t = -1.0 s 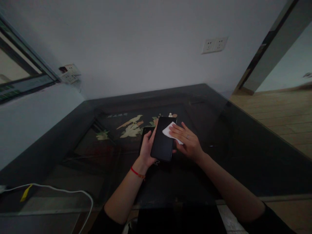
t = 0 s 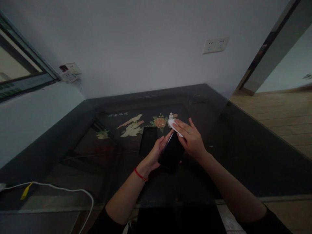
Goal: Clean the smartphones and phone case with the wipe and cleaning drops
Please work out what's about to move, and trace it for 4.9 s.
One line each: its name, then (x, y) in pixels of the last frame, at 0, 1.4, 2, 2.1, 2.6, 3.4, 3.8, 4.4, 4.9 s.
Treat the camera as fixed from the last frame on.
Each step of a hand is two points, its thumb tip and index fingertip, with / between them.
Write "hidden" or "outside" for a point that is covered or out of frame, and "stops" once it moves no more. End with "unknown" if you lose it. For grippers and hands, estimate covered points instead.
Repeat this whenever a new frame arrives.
dark blue smartphone: (171, 149) (157, 132) (162, 138) (160, 138) (163, 140) (171, 148) (161, 133) (162, 136) (164, 138)
white cleaning wipe: (175, 127) (165, 146) (170, 130) (167, 135) (175, 128) (169, 125) (158, 153) (180, 131) (176, 135)
left hand: (164, 135)/(173, 130) (146, 130)/(155, 123) (159, 133)/(163, 130) (158, 133)/(162, 130) (159, 133)/(165, 129) (158, 132)/(172, 129) (145, 130)/(155, 124) (154, 130)/(158, 125) (168, 140)/(166, 130)
right hand: (180, 134)/(172, 124) (170, 162)/(160, 151) (176, 139)/(168, 129) (173, 145)/(164, 135) (178, 136)/(172, 125) (171, 133)/(163, 129) (162, 166)/(153, 159) (184, 126)/(178, 129) (179, 128)/(172, 131)

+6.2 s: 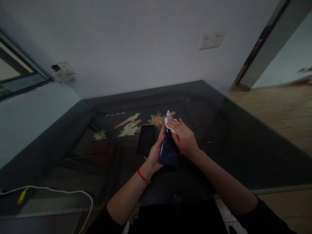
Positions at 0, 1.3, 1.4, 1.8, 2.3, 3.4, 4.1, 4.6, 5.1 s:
dark blue smartphone: (169, 147) (166, 141) (168, 144) (166, 140) (166, 139) (157, 133) (158, 135) stops
white cleaning wipe: (170, 125) (173, 122) (173, 124) (161, 137) (159, 138) (155, 155) (163, 140) (158, 146) (168, 133)
left hand: (164, 135)/(165, 126) (153, 131)/(159, 122) (156, 132)/(162, 123) (147, 130)/(160, 125) (147, 130)/(159, 124) (142, 128)/(151, 121) (144, 128)/(150, 120) (147, 129)/(152, 121) (144, 129)/(150, 121)
right hand: (171, 133)/(163, 125) (176, 129)/(169, 119) (175, 130)/(167, 121) (164, 147)/(154, 141) (162, 147)/(152, 138) (159, 169)/(148, 161) (167, 152)/(156, 143) (164, 155)/(152, 148) (172, 144)/(162, 137)

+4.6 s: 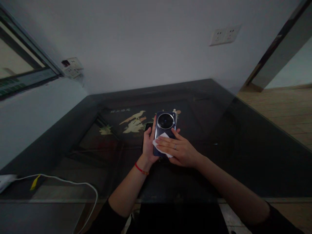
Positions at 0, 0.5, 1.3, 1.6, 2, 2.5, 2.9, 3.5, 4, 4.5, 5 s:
dark blue smartphone: (164, 133) (163, 135) (168, 138) (172, 144) (165, 137) (170, 138) (171, 141) (166, 136) stops
white cleaning wipe: (162, 144) (174, 133) (180, 120) (178, 122) (167, 135) (180, 123) (176, 122) (185, 124) (172, 133) (174, 132) (171, 132)
left hand: (152, 127)/(157, 119) (149, 127)/(155, 119) (159, 129)/(162, 119) (165, 132)/(170, 122) (151, 126)/(159, 120) (155, 127)/(162, 119) (159, 129)/(165, 121) (152, 127)/(159, 119) stops
right hand: (168, 154)/(156, 146) (177, 143)/(167, 136) (184, 128)/(177, 115) (180, 130)/(173, 118) (170, 143)/(160, 136) (184, 131)/(178, 118) (177, 133)/(169, 122) (185, 132)/(177, 123) (175, 139)/(167, 134) stops

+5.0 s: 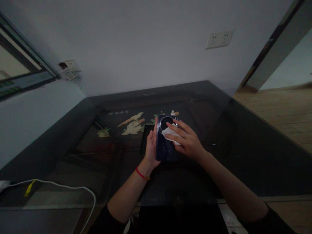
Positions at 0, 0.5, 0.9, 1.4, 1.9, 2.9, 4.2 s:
dark blue smartphone: (167, 138) (166, 138) (164, 137) (165, 135) (165, 137) (160, 135) (172, 141)
white cleaning wipe: (170, 134) (181, 128) (180, 128) (164, 143) (174, 136) (190, 136) (196, 137)
black phone case: (146, 136) (146, 136) (146, 136) (146, 136) (146, 136) (146, 136) (153, 141)
left hand: (152, 129)/(156, 121) (151, 129)/(156, 120) (149, 128)/(155, 120) (151, 128)/(156, 120) (149, 128)/(156, 121) (155, 128)/(152, 120) (148, 135)/(149, 133)
right hand: (174, 142)/(167, 136) (184, 132)/(176, 123) (180, 135)/(172, 124) (165, 152)/(154, 144) (175, 147)/(165, 138) (182, 133)/(183, 131) (172, 136)/(174, 125)

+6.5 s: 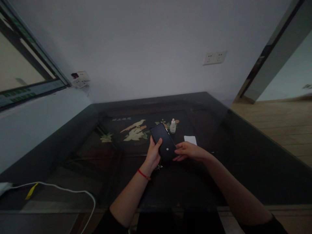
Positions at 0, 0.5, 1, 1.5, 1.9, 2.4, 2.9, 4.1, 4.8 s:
dark blue smartphone: (164, 142) (164, 142) (165, 142) (177, 151) (177, 152) (176, 151) (171, 147) stops
white cleaning wipe: (190, 140) (190, 140) (190, 140) (190, 140) (190, 140) (190, 140) (190, 140) (190, 140) (186, 146)
black phone case: (164, 143) (164, 142) (165, 143) (177, 152) (177, 153) (175, 152) (171, 148) stops
left hand: (162, 138)/(156, 132) (163, 139)/(157, 132) (164, 139)/(157, 131) (177, 149)/(168, 134) (177, 150)/(170, 134) (175, 147)/(167, 137) (168, 144)/(165, 135) (165, 149)/(167, 143) (161, 147)/(164, 138)
right hand: (174, 153)/(172, 154) (173, 153)/(176, 154) (171, 152)/(175, 153) (181, 133)/(177, 135) (181, 134)/(179, 136) (182, 132)/(178, 134) (175, 145)/(175, 138) (176, 146)/(175, 142) (186, 150)/(183, 142)

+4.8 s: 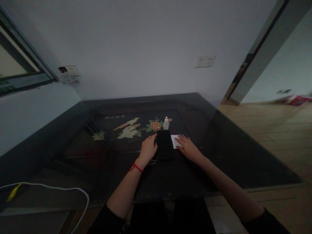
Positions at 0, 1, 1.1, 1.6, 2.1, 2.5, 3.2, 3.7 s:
left hand: (154, 144)/(158, 135) (153, 141)/(156, 134) (153, 141)/(156, 134) (150, 137)/(153, 136) (153, 138)/(154, 133) (157, 140)/(156, 133) (158, 143)/(157, 134) (158, 141)/(156, 133)
right hand: (178, 147)/(175, 140) (164, 128)/(165, 123) (168, 128)/(168, 124) (181, 132)/(180, 133) (176, 137)/(177, 138) (173, 141)/(174, 140) (171, 142)/(172, 141) (171, 142)/(172, 138)

